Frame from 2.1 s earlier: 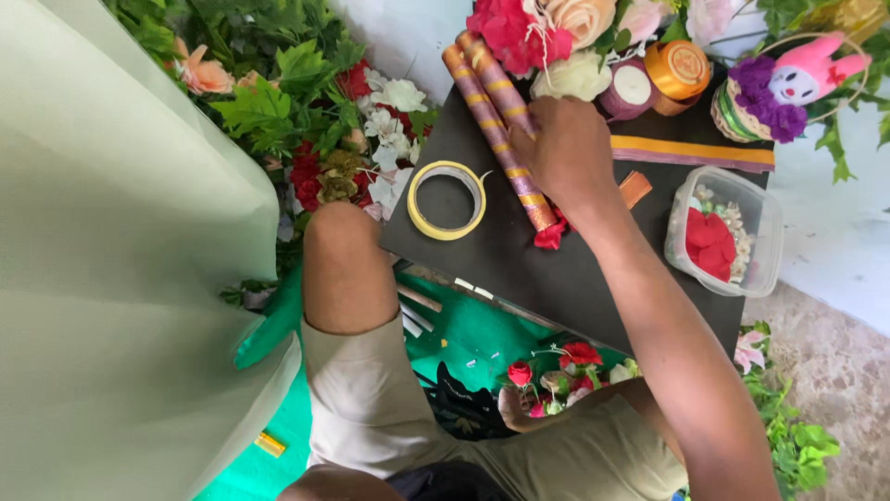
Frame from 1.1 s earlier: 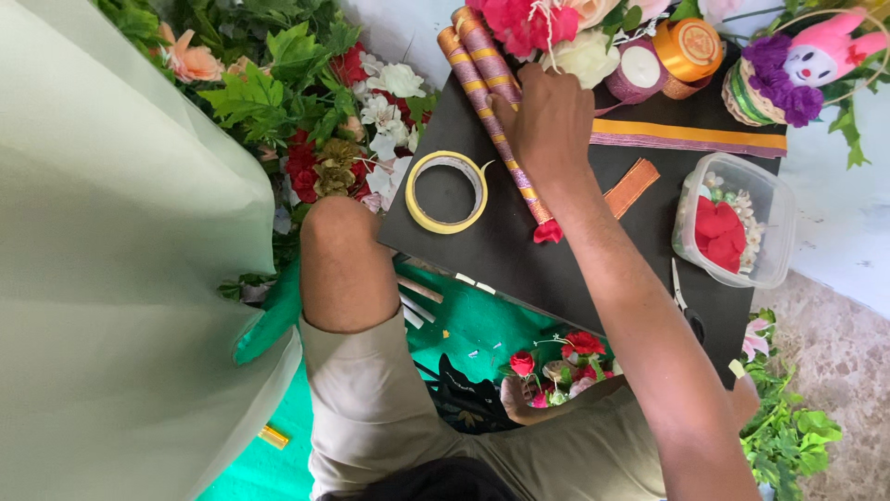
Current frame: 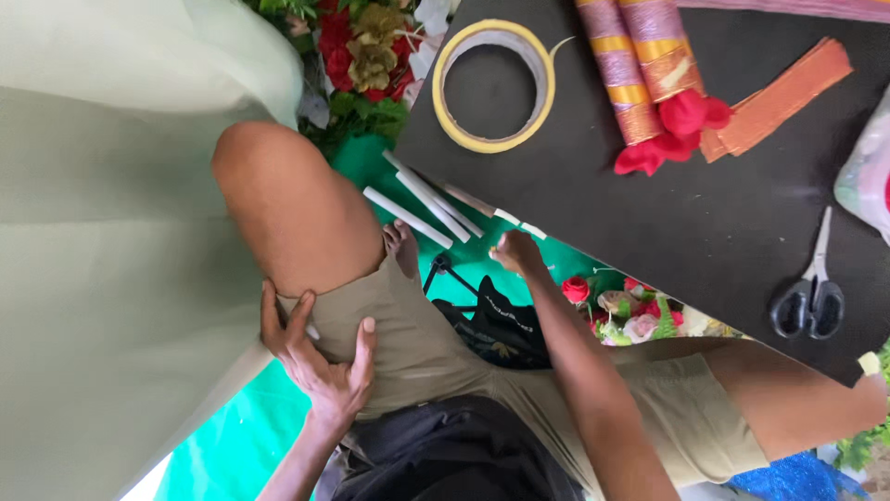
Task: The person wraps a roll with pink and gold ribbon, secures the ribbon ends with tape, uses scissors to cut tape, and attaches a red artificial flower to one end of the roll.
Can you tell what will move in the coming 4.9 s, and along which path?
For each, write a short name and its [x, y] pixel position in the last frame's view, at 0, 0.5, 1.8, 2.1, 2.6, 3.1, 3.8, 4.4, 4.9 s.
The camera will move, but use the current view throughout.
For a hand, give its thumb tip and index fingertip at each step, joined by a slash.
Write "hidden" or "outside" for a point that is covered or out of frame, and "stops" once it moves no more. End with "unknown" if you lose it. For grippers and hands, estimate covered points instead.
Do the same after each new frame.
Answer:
yellow tape roll: [492, 86] [492, 86] [492, 86] [492, 86] [492, 86] [492, 86] [500, 94] [482, 87] [428, 77]
long white paper tube: [434, 196] hidden [493, 273] [544, 346] [804, 248] [802, 232] [810, 212] [798, 216] [798, 216]
left hand: [365, 323]/[308, 302] [362, 316]/[302, 298] [378, 305]/[323, 273] [385, 291]/[342, 266] [470, 245]/[450, 229] [537, 151]/[492, 89] [546, 112]/[507, 25] [535, 97]/outside [418, 22]/outside
right hand: [487, 253]/[501, 257] [453, 254]/[466, 244] [558, 332]/[561, 331] [595, 421]/[598, 410] [686, 381]/[698, 351] [678, 337]/[689, 326] [689, 325]/[700, 325] [769, 360]/[794, 352] outside

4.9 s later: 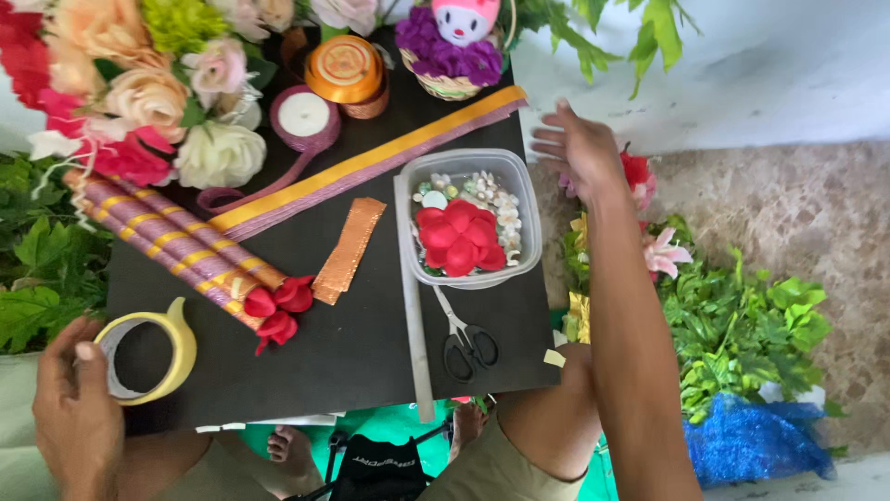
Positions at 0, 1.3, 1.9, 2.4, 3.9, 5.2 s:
left hand: [84, 348]/[82, 323] [106, 348]/[95, 330] [171, 364]/[117, 326] [176, 363]/[122, 325] [177, 360]/[121, 328] [207, 384]/[124, 318]
right hand: [559, 103]/[542, 122] [523, 75]/[519, 82] [533, 106]/[531, 114] [517, 100]/[521, 107] [530, 98]/[528, 103] [539, 127]/[540, 132]

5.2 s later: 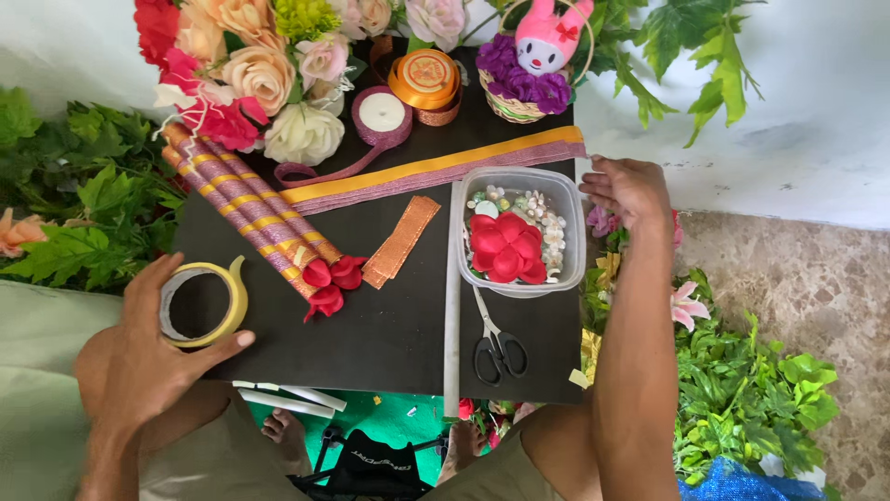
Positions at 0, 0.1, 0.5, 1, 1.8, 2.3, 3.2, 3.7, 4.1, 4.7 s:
yellow tape roll: [202, 305] [201, 304] [214, 324] [276, 451] [299, 450] [296, 450] [297, 445] [306, 443] [305, 447] [296, 473]
left hand: [240, 338]/[179, 259] [241, 339]/[180, 260] [254, 341]/[202, 293] [270, 473]/[288, 400] [312, 456]/[322, 394] [313, 451]/[320, 391] [312, 447]/[317, 390] [315, 446]/[323, 390] [318, 449]/[331, 399] [318, 461]/[328, 423]
right hand: [591, 160]/[591, 165] [597, 163]/[601, 170] [628, 202]/[635, 207] [355, 420]/[357, 396] [296, 388]/[305, 388] [291, 387]/[305, 387] [296, 385]/[309, 383] [314, 377]/[328, 380] [305, 381]/[331, 385] [305, 382]/[333, 382]

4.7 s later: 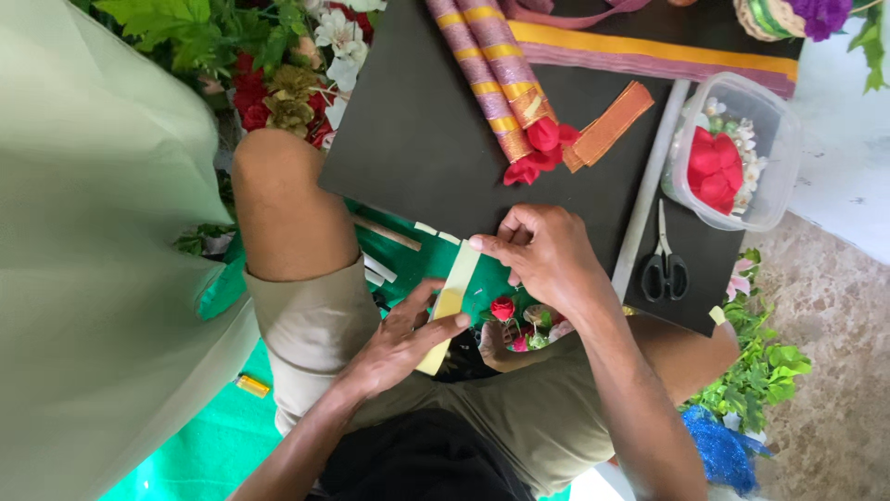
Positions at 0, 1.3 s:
left hand: [465, 324]/[454, 292] [467, 274]/[479, 289]
right hand: [473, 247]/[499, 255] [662, 288]/[681, 287]

